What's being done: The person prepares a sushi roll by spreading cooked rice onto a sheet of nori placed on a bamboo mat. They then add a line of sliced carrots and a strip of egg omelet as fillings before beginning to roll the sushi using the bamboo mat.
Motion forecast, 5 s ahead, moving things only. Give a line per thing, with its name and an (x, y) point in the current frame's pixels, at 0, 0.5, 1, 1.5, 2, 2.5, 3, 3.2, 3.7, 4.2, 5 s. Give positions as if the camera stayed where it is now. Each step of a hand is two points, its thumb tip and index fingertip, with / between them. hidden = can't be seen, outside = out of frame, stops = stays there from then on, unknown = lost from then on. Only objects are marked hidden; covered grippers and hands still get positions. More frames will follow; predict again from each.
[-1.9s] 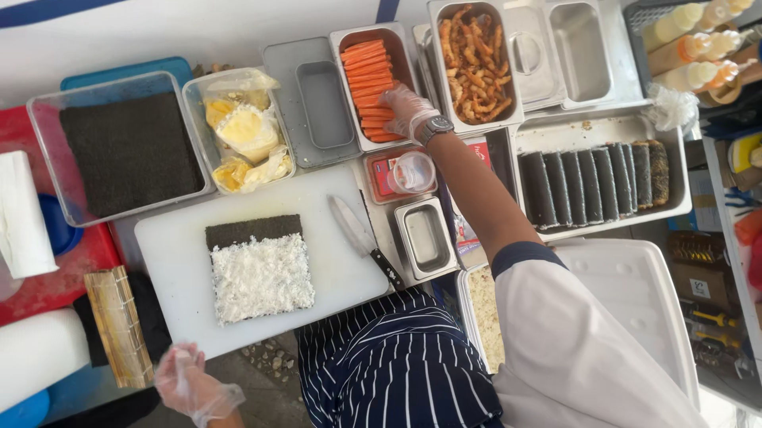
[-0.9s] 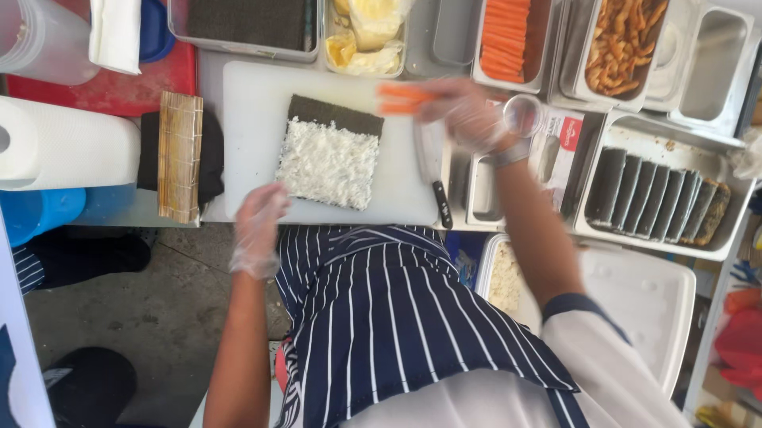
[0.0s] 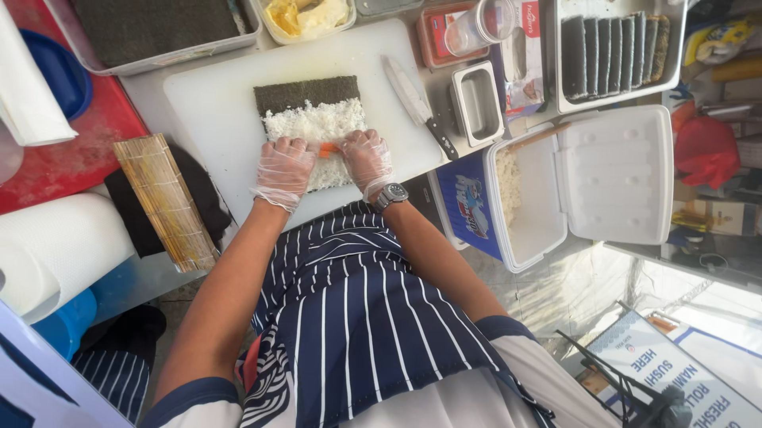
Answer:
orange carrot sticks: (325, 149) (320, 152) (310, 151) (307, 147) (319, 149) (313, 151) (304, 152) (292, 144) (285, 158) stops
left hand: (307, 158)/(310, 146) (307, 161)/(303, 144) (319, 183)/(301, 143) (300, 184)/(283, 145) (322, 188)/(308, 151) (261, 171)/(244, 156) (272, 174)/(254, 180) (262, 175)/(245, 182) (322, 296)/(317, 303) (314, 315)/(320, 313) (248, 316)/(255, 317)
right hand: (342, 151)/(337, 143) (337, 152)/(338, 141) (320, 189)/(324, 142) (316, 196)/(312, 147) (326, 188)/(335, 141) (339, 164)/(364, 132) (347, 140)/(342, 129) (340, 128)/(329, 118) outside outside outside

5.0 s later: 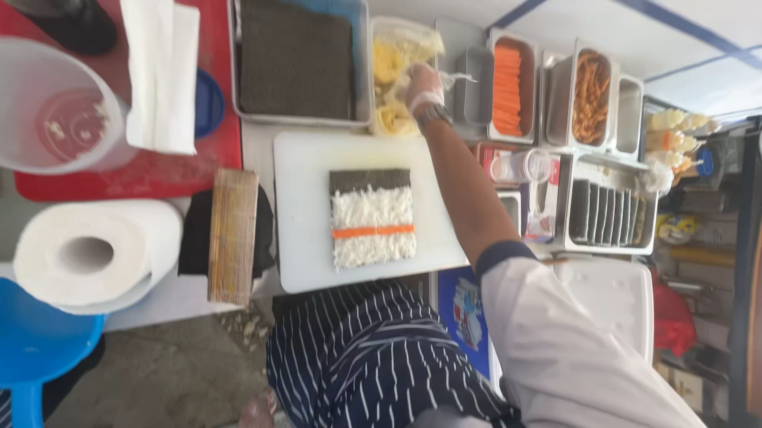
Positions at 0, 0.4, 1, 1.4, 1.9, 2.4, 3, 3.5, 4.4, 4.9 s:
pale cream-colored filling strip: hidden hidden hidden (355, 230) (362, 229) (361, 231) (376, 226) (384, 227) (401, 230) (409, 232)
left hand: (268, 378)/(269, 382) (258, 366)/(257, 370) (320, 288)/(312, 281) (345, 243)/(344, 221) (345, 235)/(347, 227) (350, 233)/(351, 224) (357, 227)/(359, 221) (364, 228)/(368, 226) (388, 229)/(387, 224) (390, 230)/(387, 225)
right hand: (404, 95)/(411, 82) (429, 126)/(433, 99) (377, 216)/(369, 207) (350, 235)/(350, 222) (359, 234)/(359, 222) (365, 233)/(361, 223) (379, 231)/(375, 221) (389, 233)/(384, 222) (406, 235)/(397, 227) (409, 236)/(401, 222)

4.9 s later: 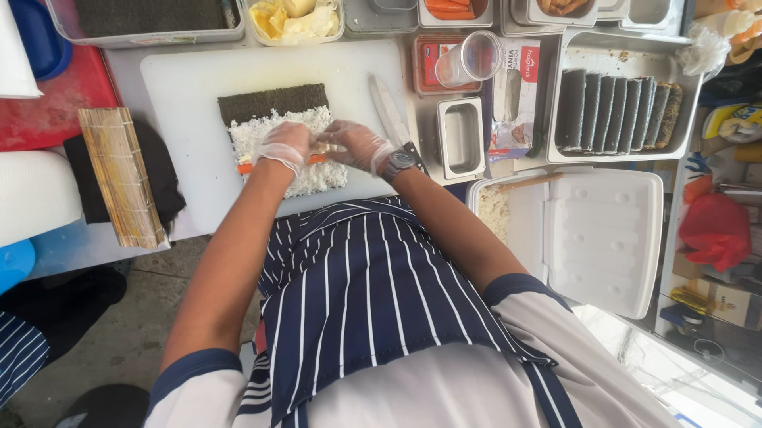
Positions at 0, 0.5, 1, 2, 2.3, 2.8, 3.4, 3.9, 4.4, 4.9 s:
pale cream-colored filling strip: (321, 147) (316, 143) (312, 142) (282, 147) stops
yellow egg omelet strip: hidden hidden hidden hidden hidden hidden hidden hidden (265, 8) (306, 125)
left hand: (310, 148)/(307, 143) (314, 151)/(313, 146) (299, 142)/(305, 139) (228, 178)/(225, 168) (215, 236)/(208, 229) (247, 319)/(244, 318) (225, 325)/(231, 326) (236, 332)/(238, 330) (262, 332)/(262, 335) (189, 241)/(192, 233)
right hand: (327, 153)/(315, 136) (323, 147)/(320, 143) (326, 153)/(320, 142) outside outside (268, 38)/(272, 20) (292, 48)/(294, 31) (305, 54)/(297, 31) (273, 33)/outside (301, 135)/(298, 118)

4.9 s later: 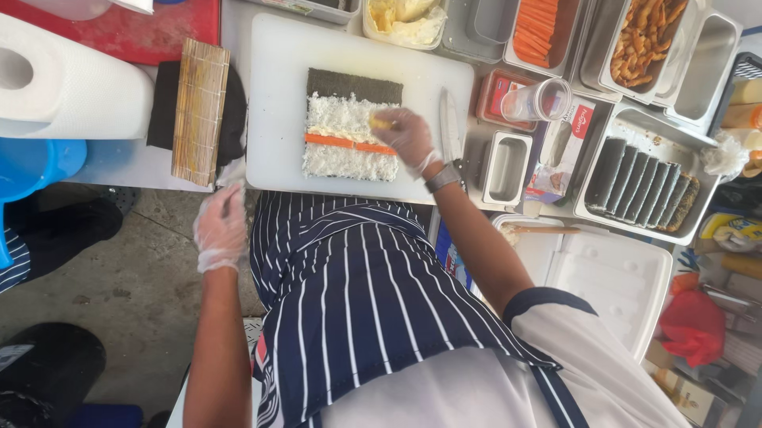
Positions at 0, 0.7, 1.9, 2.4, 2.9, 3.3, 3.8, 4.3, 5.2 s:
yellow egg omelet strip: (380, 122) (327, 155) (338, 158) (343, 149) (345, 154) (353, 155) (351, 158) (357, 155) (336, 156)
left hand: (238, 194)/(240, 188) (311, 151)/(320, 145) (321, 159)/(331, 150) (328, 154)/(334, 148) (335, 159)/(337, 158) (342, 155)/(345, 151) (349, 157)/(347, 156) (365, 155)/(361, 157) (377, 157)/(376, 157)
right hand: (373, 130)/(374, 115) (326, 161)/(327, 147) (340, 162)/(340, 152) (345, 161)/(348, 147) (351, 169)/(351, 150) (358, 166)/(360, 152) (365, 165)/(366, 155) (392, 163)/(392, 153) (402, 162)/(401, 155)

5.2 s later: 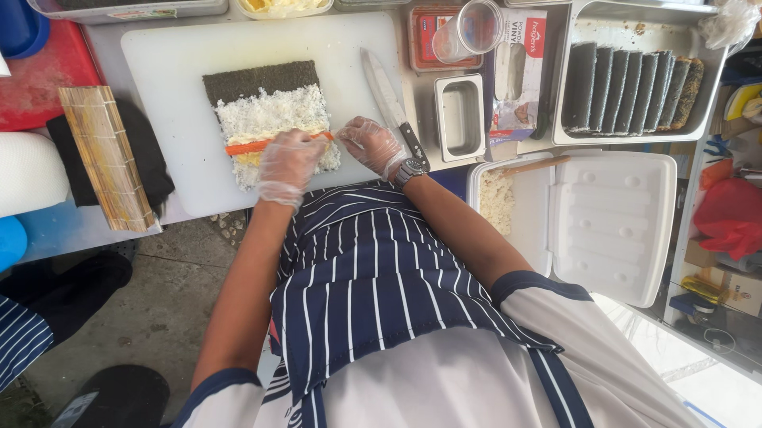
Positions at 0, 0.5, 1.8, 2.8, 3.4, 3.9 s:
nori sheet with rice: (272, 122) (272, 122) (265, 121) (263, 105) stops
left hand: (315, 146)/(315, 146) (248, 173)/(225, 169) (241, 175)/(223, 134) (282, 154)/(274, 135) (282, 143)/(265, 134) (279, 133)/(255, 126)
right hand: (343, 143)/(340, 136) (327, 149)/(328, 130) (319, 153)/(292, 134) (298, 151)/(284, 132) (301, 146)/(296, 127) (309, 123)/(332, 119)

